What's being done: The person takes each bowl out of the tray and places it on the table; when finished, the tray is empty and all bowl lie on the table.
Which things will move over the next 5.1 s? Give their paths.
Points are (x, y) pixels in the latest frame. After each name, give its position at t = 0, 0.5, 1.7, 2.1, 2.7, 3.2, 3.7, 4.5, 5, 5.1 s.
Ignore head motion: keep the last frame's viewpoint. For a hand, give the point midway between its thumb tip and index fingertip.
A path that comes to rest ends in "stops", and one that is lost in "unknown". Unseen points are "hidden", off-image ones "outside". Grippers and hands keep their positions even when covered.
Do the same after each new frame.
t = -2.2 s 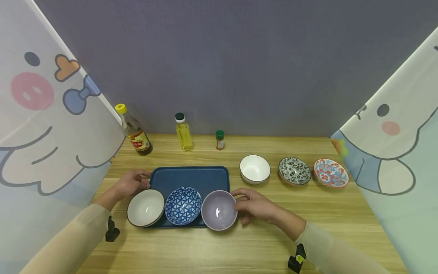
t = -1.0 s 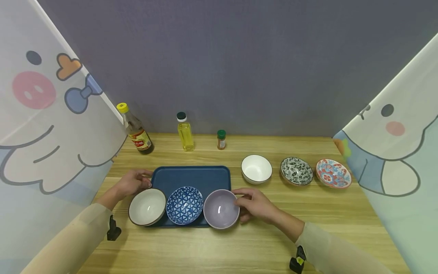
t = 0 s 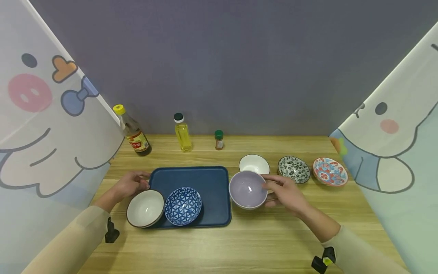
purple bowl: (248, 190) (280, 187) (343, 208) stops
right hand: (263, 184) (296, 181) (368, 216) (369, 217) (368, 213) (372, 207) (341, 179) (237, 175) (206, 190) (203, 192)

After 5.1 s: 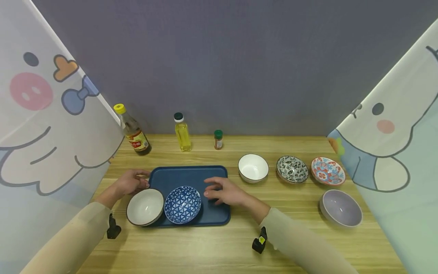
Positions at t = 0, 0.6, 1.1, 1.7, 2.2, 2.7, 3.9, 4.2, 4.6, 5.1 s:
blue triangle-patterned bowl: (183, 205) (183, 205) (182, 205) (183, 205) (183, 206) (185, 202) (221, 182) (237, 180) (260, 182) (281, 191)
right hand: (203, 190) (195, 196) (193, 198) (192, 198) (192, 199) (195, 196) (235, 178) (254, 177) (277, 180) (301, 191)

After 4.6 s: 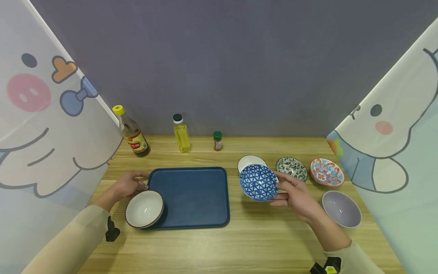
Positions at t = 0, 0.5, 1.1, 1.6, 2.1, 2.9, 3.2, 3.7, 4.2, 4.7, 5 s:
blue triangle-patterned bowl: (259, 183) (280, 192) (291, 204) (294, 207) (296, 209) stops
right hand: (276, 181) (300, 192) (312, 209) (317, 214) (316, 219) (317, 220) (321, 210) (273, 184) (217, 183) (181, 197) (166, 202)

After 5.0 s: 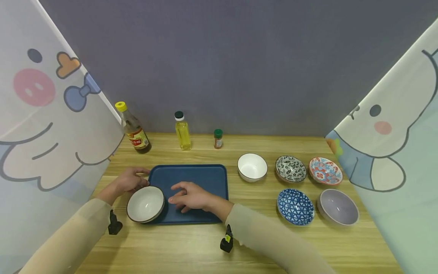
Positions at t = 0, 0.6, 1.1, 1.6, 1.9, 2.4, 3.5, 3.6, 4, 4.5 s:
cream bowl with brown rim: (146, 204) (146, 205) (146, 204) (146, 204) (146, 204) (148, 206) (172, 196) (178, 194) (203, 187) (229, 190)
right hand: (167, 198) (157, 200) (156, 202) (154, 201) (155, 201) (157, 203) (185, 192) (191, 191) (217, 186) (244, 192)

